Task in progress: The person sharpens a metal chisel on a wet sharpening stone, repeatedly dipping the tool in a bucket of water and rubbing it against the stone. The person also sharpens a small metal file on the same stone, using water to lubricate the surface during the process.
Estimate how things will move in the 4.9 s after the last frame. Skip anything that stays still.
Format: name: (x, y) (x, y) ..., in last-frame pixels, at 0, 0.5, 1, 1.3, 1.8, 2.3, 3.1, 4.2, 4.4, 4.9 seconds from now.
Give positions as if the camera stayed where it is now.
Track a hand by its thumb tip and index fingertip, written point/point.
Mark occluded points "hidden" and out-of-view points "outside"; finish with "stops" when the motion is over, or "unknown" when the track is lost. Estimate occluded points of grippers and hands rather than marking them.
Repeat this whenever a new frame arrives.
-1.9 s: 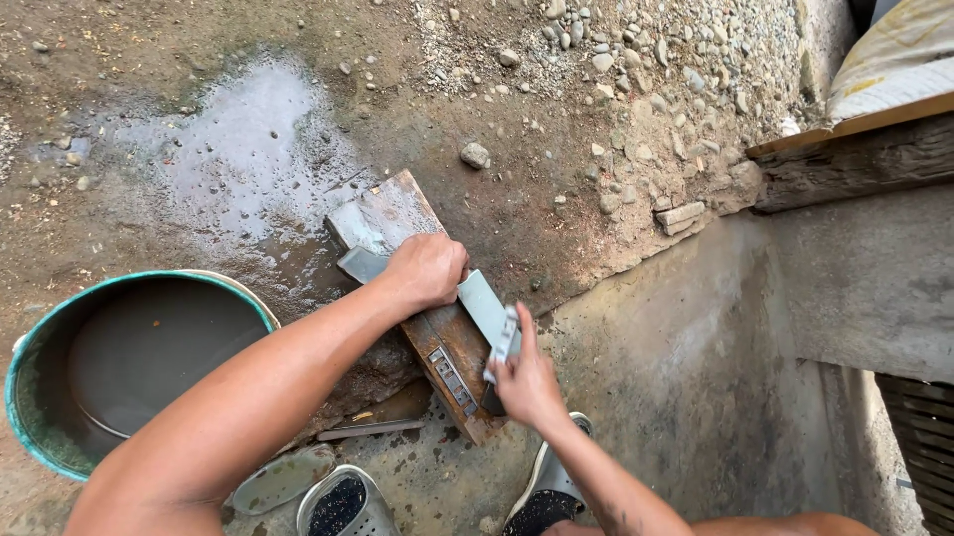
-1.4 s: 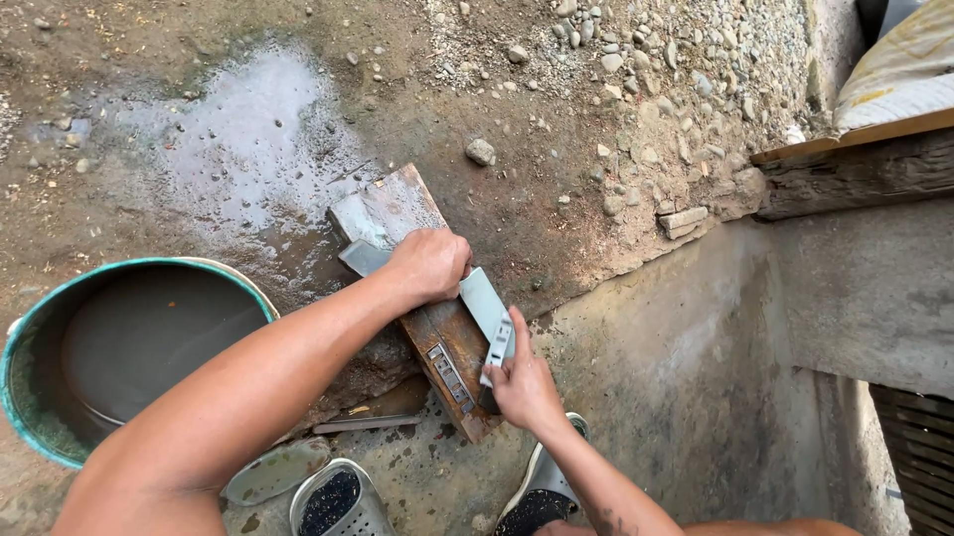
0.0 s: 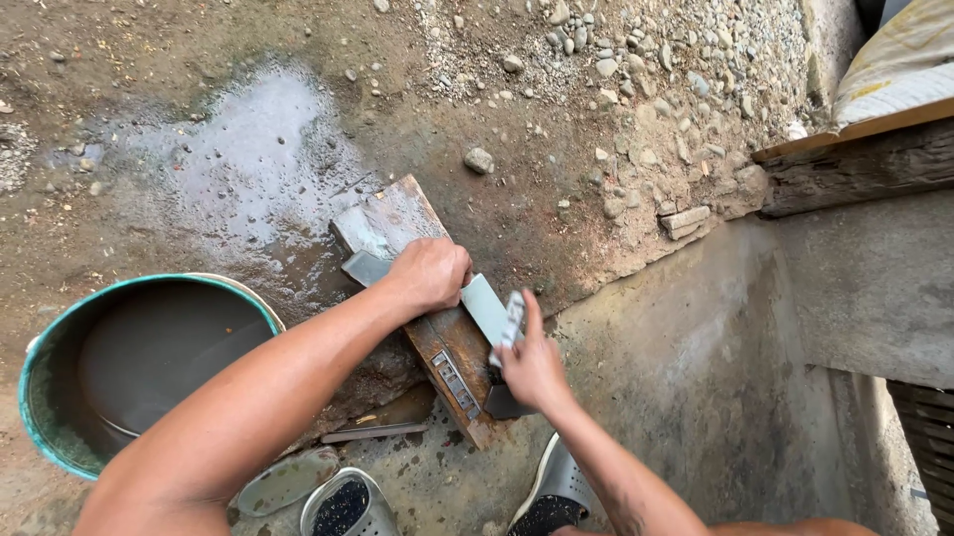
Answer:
slotted metal blade: (507, 328) (520, 342) (506, 308) (508, 347) (516, 267) (563, 345) (533, 359) (552, 403) (473, 382) (243, 367)
left hand: (449, 282)/(458, 280) (449, 279)/(458, 280) (447, 284)/(456, 283) (447, 282)/(459, 281) (331, 235)/(329, 231) (258, 322)/(232, 342) (546, 330)/(546, 336) (545, 442)/(576, 354) (471, 414)/(474, 316) (243, 407)/(203, 330)
right hand: (496, 339)/(532, 279) (505, 353)/(544, 297) (492, 326)/(534, 273) (497, 357)/(530, 296) (529, 291)/(523, 244) (568, 356)/(562, 358) (519, 361)/(507, 358) (552, 422)/(514, 391) (549, 407)/(513, 373) (537, 395)/(512, 378)

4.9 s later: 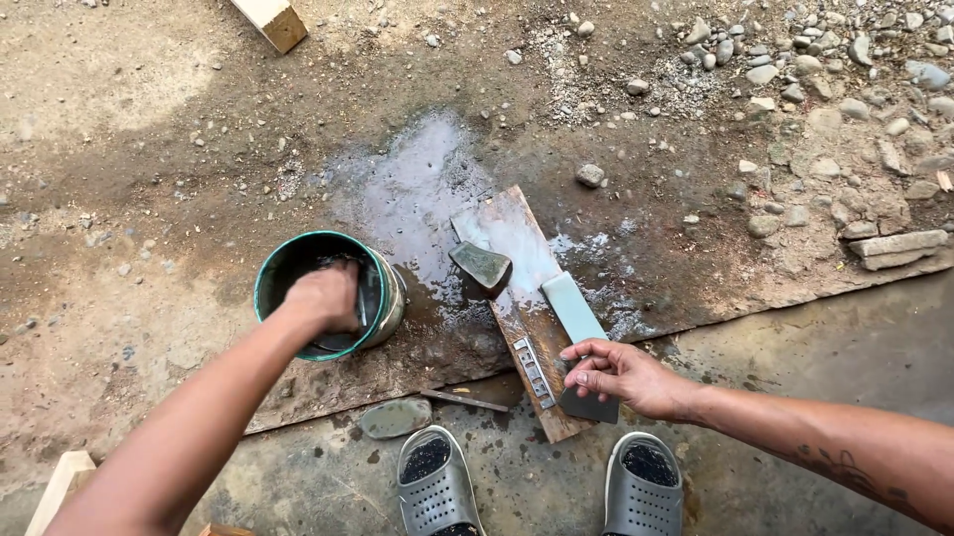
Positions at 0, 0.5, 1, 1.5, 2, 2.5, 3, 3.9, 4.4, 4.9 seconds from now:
slotted metal blade: (362, 302) (394, 310) (535, 374) (539, 388) (535, 388) (369, 293) (414, 300) (495, 312) (566, 333) (603, 352)
left hand: (355, 327)/(345, 273) (398, 355)/(397, 247) (518, 421)/(553, 320) (523, 429)/(557, 327) (523, 432)/(550, 324) (382, 341)/(361, 242) (350, 304)/(348, 294) (473, 357)/(522, 253) (539, 353)/(606, 282) (558, 295)/(577, 287)
right hand: (581, 375)/(566, 358) (560, 391)/(550, 383) (524, 416)/(514, 384) (534, 423)/(521, 391) (541, 425)/(519, 391) (485, 372)/(499, 359) (366, 310)/(369, 304) (501, 323)/(495, 315) (569, 341)/(564, 328) (594, 359)/(639, 324)

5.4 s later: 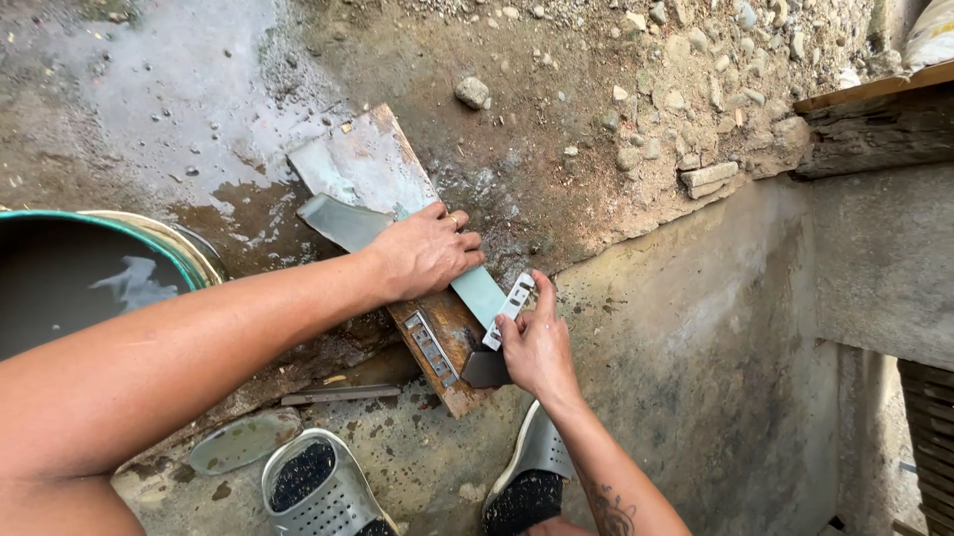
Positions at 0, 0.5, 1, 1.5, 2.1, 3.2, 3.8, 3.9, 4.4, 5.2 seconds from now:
slotted metal blade: (508, 311) (509, 331) (500, 285) (505, 321) (489, 318) (479, 300) (467, 246) (474, 257) (494, 312) (477, 317)
left hand: (455, 268)/(474, 259) (454, 266)/(470, 261) (447, 249)/(471, 243) (209, 69)/outside (234, 131)/(194, 71) (239, 139)/(198, 101) (250, 148)/(204, 126) (245, 149)/(198, 120) (239, 152)/(188, 130) (252, 160)/(206, 143)
right hand: (503, 324)/(544, 278) (504, 325)/(542, 279) (495, 299)/(532, 255) (500, 317)/(535, 270) (482, 309)/(519, 259) (472, 298)/(503, 245) (468, 264)/(503, 214) (473, 279)/(509, 227) (485, 308)/(521, 255) (476, 318)/(502, 261)

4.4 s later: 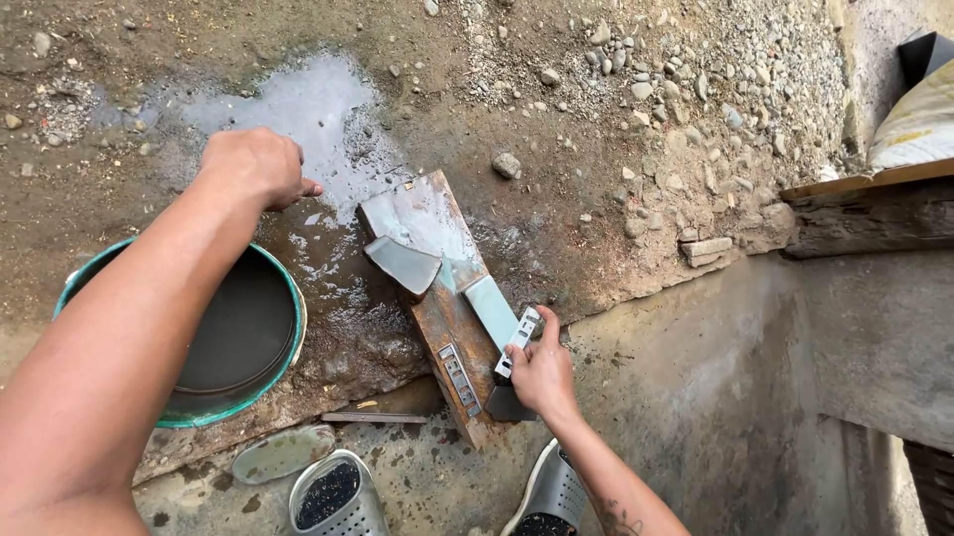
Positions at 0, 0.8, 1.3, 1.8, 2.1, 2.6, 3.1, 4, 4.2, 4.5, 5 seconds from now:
slotted metal blade: (517, 342) (503, 345) (496, 299) (505, 341) (501, 308) (503, 353) (497, 308) (567, 274) (524, 251) (527, 221) hidden
rectangular two-sided green and grey whetstone: (495, 316) (495, 316) (495, 316) (495, 316) (495, 316) (495, 316) (495, 316) (501, 334) (460, 320) (335, 277) (297, 312)
left hand: (329, 191)/(290, 172) (338, 198)/(303, 183) (339, 199)/(307, 182) (335, 199)/(301, 181) (336, 203)/(299, 184) (334, 201)/(297, 187) (338, 206)/(299, 191) (487, 336)/(517, 311) (487, 324)/(512, 304) (354, 314)/(307, 247) (246, 313)/(234, 289)
right hand: (510, 338)/(544, 295) (502, 346)/(527, 299) (498, 314)/(525, 270) (503, 332)/(531, 287) (500, 320)/(529, 278) (501, 352)/(521, 302) (499, 324)/(520, 275) (561, 279)/(560, 240) (525, 259)/(524, 226) (518, 232)/(512, 223) (396, 321)/(385, 303)

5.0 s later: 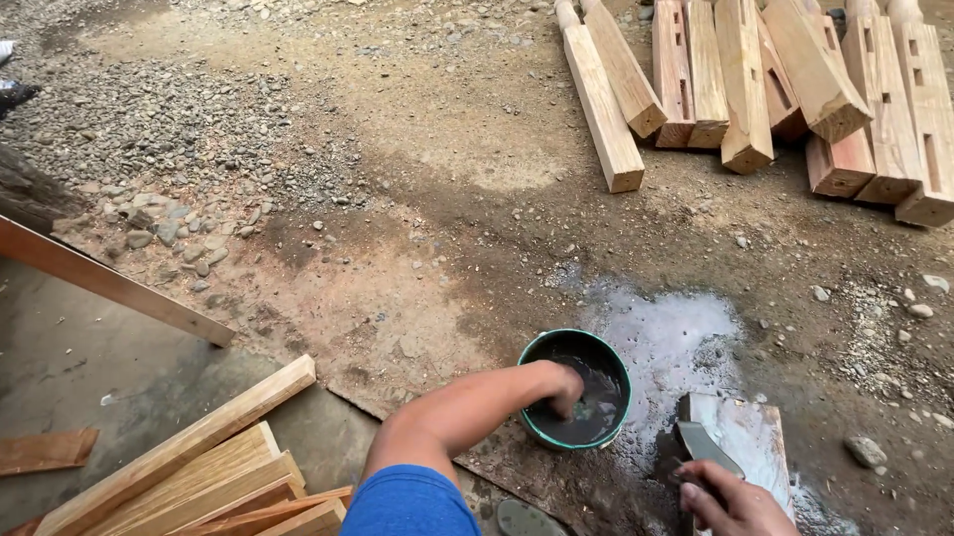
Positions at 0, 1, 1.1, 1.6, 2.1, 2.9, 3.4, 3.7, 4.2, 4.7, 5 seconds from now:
slotted metal blade: hidden hidden (597, 343) outside outside outside (776, 534) outside outside outside outside
rectangular two-sided green and grey whetstone: (644, 406) (580, 417) (604, 422) outside outside outside stops
left hand: (568, 423)/(568, 405) (554, 416)/(556, 402) (577, 435)/(589, 412) outside (746, 531)/(793, 526) (674, 302)/(668, 271) (640, 326)/(622, 313) (635, 335)/(609, 323) (630, 339)/(604, 326) stops
right hand: (684, 489)/(680, 471) (566, 371)/(571, 363) (607, 356)/(610, 350) outside outside outside outside/(821, 529) outside outside outside outside

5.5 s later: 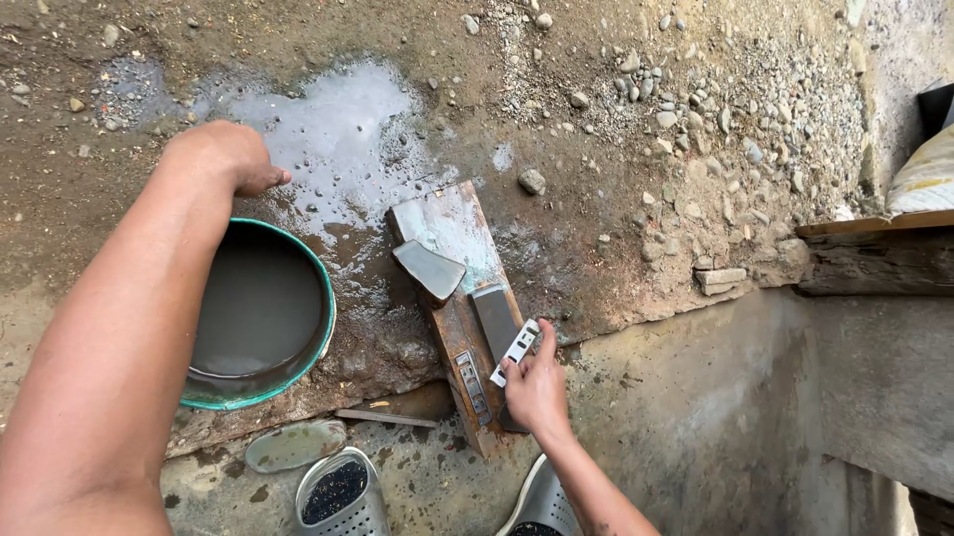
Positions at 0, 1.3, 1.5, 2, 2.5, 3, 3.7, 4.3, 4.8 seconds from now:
slotted metal blade: (514, 353) (502, 307) (512, 370) (511, 338) (510, 294) (510, 344) (503, 325) (503, 324) (507, 356)
left hand: (297, 178)/(254, 168) (307, 180)/(271, 178) (302, 182)/(261, 180) (304, 181)/(269, 177) (310, 185)/(284, 182) (304, 185)/(271, 179) (307, 183)/(272, 174) (308, 176)/(264, 172) (305, 181)/(262, 173)
right hand: (511, 349)/(548, 307) (500, 326)/(526, 278) (508, 367)/(536, 315) (509, 337)/(535, 291) (506, 305)/(547, 272) (509, 343)/(543, 300) (504, 342)/(526, 291) (503, 343)/(529, 292) (503, 353)/(538, 312)

